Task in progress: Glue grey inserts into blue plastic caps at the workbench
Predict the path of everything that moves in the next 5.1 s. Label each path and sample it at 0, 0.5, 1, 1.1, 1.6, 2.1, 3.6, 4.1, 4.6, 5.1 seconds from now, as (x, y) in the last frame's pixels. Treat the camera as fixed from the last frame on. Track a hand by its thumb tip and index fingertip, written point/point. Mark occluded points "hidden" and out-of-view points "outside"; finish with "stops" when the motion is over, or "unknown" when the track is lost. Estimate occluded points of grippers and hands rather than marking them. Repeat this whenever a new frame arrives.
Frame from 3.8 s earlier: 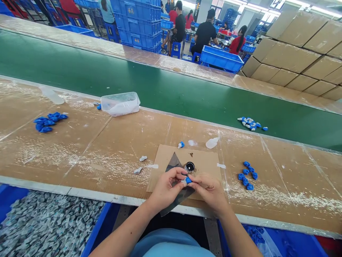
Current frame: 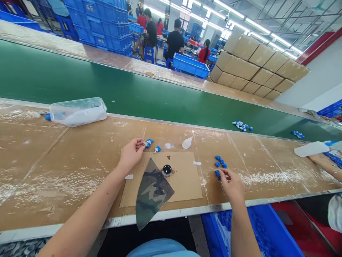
blue plastic cap: (218, 174) (209, 167) (170, 171) (169, 170) (171, 172) (158, 188) hidden hidden hidden hidden
grey insert: (107, 186) (108, 186) (130, 189) (138, 190) (153, 180) (156, 189) hidden hidden hidden hidden
blue cap with grey insert: (157, 149) (157, 149) (157, 149) (157, 149) (157, 149) (157, 149) (159, 122) hidden hidden hidden
left hand: (143, 147)/(144, 142) (115, 185)/(117, 179) (142, 188)/(138, 190) (150, 190)/(147, 190) (155, 183)/(157, 177) (160, 189)/(161, 179) (161, 125)/(158, 123) (129, 126)/(123, 116) outside outside
right hand: (219, 169)/(218, 171) (207, 169)/(206, 165) (173, 172)/(169, 169) (172, 171)/(168, 168) (174, 174)/(169, 170) (163, 188)/(160, 188) (187, 176)/(184, 173) unknown

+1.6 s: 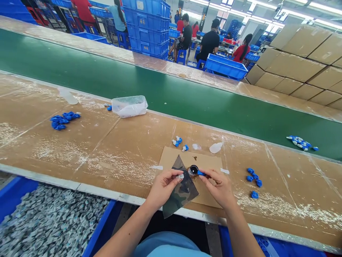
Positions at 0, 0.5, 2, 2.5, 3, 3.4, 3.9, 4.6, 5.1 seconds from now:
blue plastic cap: (200, 173) (188, 185) hidden hidden hidden hidden hidden hidden hidden
grey insert: (181, 176) (184, 185) hidden hidden hidden hidden hidden hidden hidden
blue cap with grey insert: (185, 148) (185, 148) (188, 122) hidden hidden hidden hidden hidden hidden
handful of grey inserts: hidden hidden hidden hidden hidden (89, 230) (86, 226) outside (64, 187)
left hand: (181, 179)/(183, 174) (185, 187)/(187, 177) (189, 125)/(187, 122) (163, 122)/(160, 112) outside (92, 255)/(72, 230) (69, 229)/(66, 226) outside (47, 185)/(57, 177)
right hand: (200, 176)/(196, 171) (189, 187)/(186, 186) (211, 182)/(208, 178) unknown

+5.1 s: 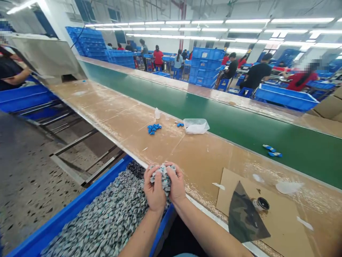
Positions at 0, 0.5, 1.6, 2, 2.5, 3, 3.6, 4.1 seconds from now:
handful of grey inserts: (164, 178) (205, 161) stops
handful of grey inserts: hidden hidden (143, 196) (143, 199) (146, 209) (132, 206) (163, 165) (192, 150)
left hand: (157, 173)/(159, 169) (204, 153)/(205, 152) (132, 191)/(127, 188) (138, 197)/(137, 194) (135, 202)/(139, 201) (122, 204)/(127, 202) (156, 160)/(159, 159) (186, 144)/(188, 144)
right hand: (166, 170)/(165, 168) (210, 155)/(208, 154) (146, 187)/(147, 180) (142, 197)/(145, 191) (142, 196)/(141, 198) (131, 196)/(131, 198) (165, 158)/(163, 158) (191, 148)/(190, 146)

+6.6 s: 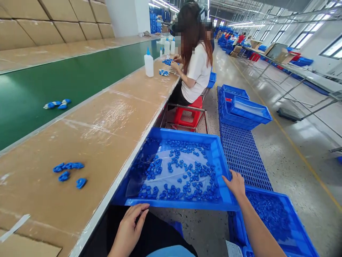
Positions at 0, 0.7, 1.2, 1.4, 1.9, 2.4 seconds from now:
white liner sheet: (175, 171) (173, 174) (181, 175) (185, 176) (179, 179) (187, 170)
left hand: (148, 211)/(150, 207) (150, 214)/(153, 211) (150, 201)/(154, 199) (154, 203)/(158, 203) (157, 198)/(160, 198) (157, 194)/(161, 193)
right hand: (223, 174)/(226, 170) (196, 156)/(197, 155) unknown

